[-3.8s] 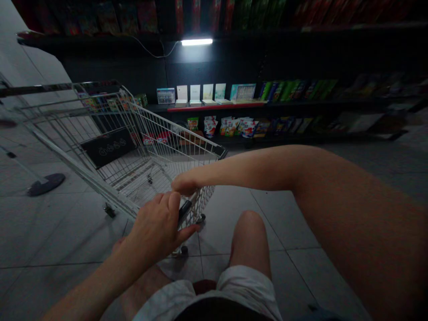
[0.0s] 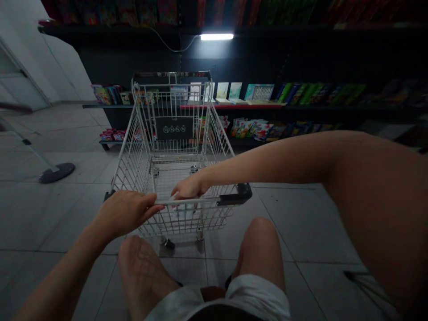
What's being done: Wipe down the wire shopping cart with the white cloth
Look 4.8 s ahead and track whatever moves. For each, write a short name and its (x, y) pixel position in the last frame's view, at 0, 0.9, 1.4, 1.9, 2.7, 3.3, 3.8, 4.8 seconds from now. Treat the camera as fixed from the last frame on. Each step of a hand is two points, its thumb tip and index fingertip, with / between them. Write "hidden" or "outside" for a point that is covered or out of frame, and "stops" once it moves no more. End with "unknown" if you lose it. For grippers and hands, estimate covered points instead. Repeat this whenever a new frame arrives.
wire shopping cart: (174, 164) (179, 167) (181, 168) (186, 168) (196, 165) (197, 163) (195, 162) (193, 161)
white cloth: (182, 204) (206, 201) (214, 198) (224, 193) (248, 194) (245, 202) (217, 219) (225, 148)
left hand: (161, 208)/(147, 210) (149, 213)/(131, 216) (223, 229)/(204, 213) (218, 217)/(200, 210) (242, 203)/(222, 205) (241, 188)/(221, 192) (239, 187)/(219, 190) (230, 201)/(213, 193)
right hand: (178, 208)/(178, 209) (199, 209)/(199, 201) (222, 211)/(216, 215) (224, 198)/(215, 193) (247, 196)/(242, 189) (239, 207)/(245, 195) (219, 229)/(211, 220) (234, 158)/(221, 156)

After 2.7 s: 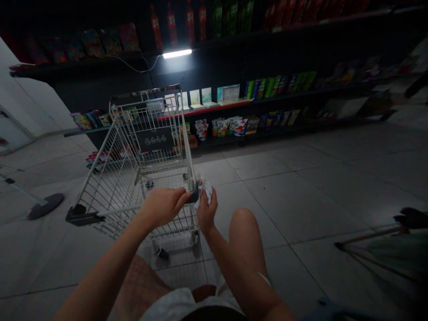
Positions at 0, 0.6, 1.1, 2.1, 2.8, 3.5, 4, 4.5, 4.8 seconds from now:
wire shopping cart: (148, 174) (153, 172) (151, 171) (150, 171) (139, 168) stops
white cloth: (207, 190) (205, 198) (194, 219) (183, 154) (165, 194) (158, 196) (178, 232) (168, 200) (166, 188)
left hand: (190, 198)/(180, 204) (190, 186)/(181, 192) (189, 185)/(180, 191) (187, 199)/(175, 195) (157, 195)/(149, 199) (147, 195)/(140, 205) (151, 195)/(140, 206) stops
right hand: (204, 191)/(203, 186) (201, 203)/(204, 191) (197, 228)/(187, 221) (192, 161)/(181, 162) (167, 202)/(163, 188) (157, 214)/(159, 191) (177, 232)/(174, 219) (165, 210)/(168, 195) (165, 194)/(168, 179)

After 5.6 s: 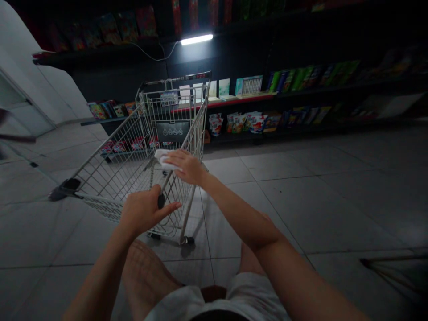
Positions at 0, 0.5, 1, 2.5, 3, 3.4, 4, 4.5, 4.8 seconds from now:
wire shopping cart: (154, 162) (151, 164) (150, 165) (154, 167) (154, 164) (153, 166) (155, 167) (160, 170) (162, 173)
white cloth: (166, 160) (175, 148) (163, 150) (174, 196) (176, 184) (160, 153) (165, 148) (163, 157) (145, 177)
left hand: (179, 203)/(158, 200) (168, 200)/(157, 200) (146, 207)/(138, 202) (144, 185)/(140, 193) (147, 186)/(141, 193) (146, 186)/(141, 192) (136, 187)/(125, 196) (133, 186)/(123, 197) (132, 190)/(121, 201)
right hand: (172, 169)/(160, 164) (182, 155)/(171, 151) (168, 158)/(158, 150) (172, 189)/(173, 186) (173, 192)/(174, 175) (168, 167)/(159, 157) (171, 150)/(163, 148) (170, 155)/(156, 155) (153, 172)/(148, 175)

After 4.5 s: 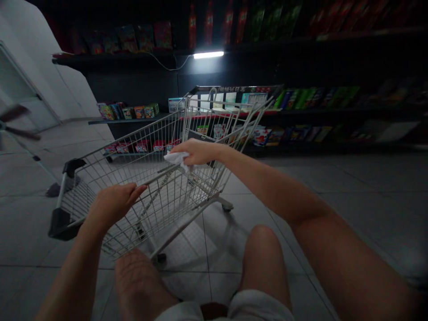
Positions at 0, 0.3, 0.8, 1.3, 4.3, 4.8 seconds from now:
wire shopping cart: (173, 174) (175, 177) (180, 178) (184, 182) hidden (177, 185)
white cloth: (178, 160) (159, 180) (167, 190) hidden (235, 187) (266, 161)
left hand: (146, 187)/(133, 198) (146, 192)/(131, 202) (147, 195)/(133, 205) (142, 197)/(128, 208) unknown
right hand: (186, 160)/(171, 158) (167, 175)/(162, 177) (161, 196)/(162, 194) unknown

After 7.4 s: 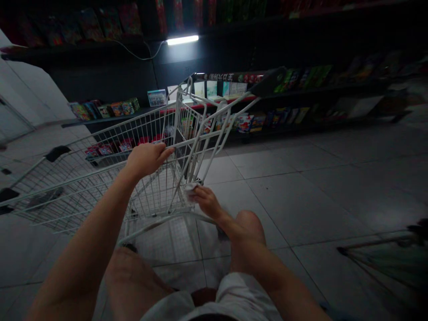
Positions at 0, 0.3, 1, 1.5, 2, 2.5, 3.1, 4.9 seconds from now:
wire shopping cart: (137, 174) (135, 172) (133, 174) (128, 174) (124, 174) (126, 174) (131, 172) hidden
white cloth: (190, 193) (197, 143) (187, 150) (156, 176) (152, 190) (186, 147) (209, 157) (164, 199)
left hand: (173, 149)/(162, 158) (173, 149)/(162, 156) (165, 153)/(167, 141) (129, 154)/(128, 164) (132, 151)/(127, 167) (175, 133)/(175, 142) (196, 134)/(186, 146) unknown
right hand: (195, 196)/(190, 196) (196, 158)/(188, 147) (187, 164)/(175, 154) (159, 186)/(152, 184) (159, 198)/(155, 198) (194, 156)/(182, 152) (207, 168)/(197, 163) (165, 205)/(157, 198)

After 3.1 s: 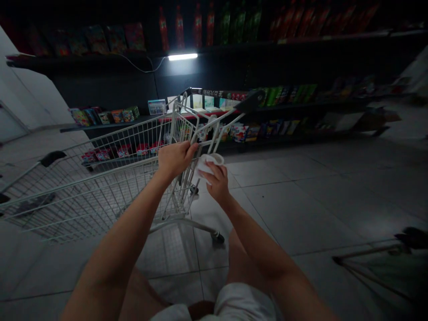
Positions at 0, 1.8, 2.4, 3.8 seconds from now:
wire shopping cart: (134, 178) hidden (111, 182) (130, 167)
white cloth: (209, 166) (164, 206) (159, 181) (70, 130)
right hand: (206, 176)/(197, 171) (165, 212)/(157, 205) (157, 187)/(150, 172) (91, 155)/(72, 149)

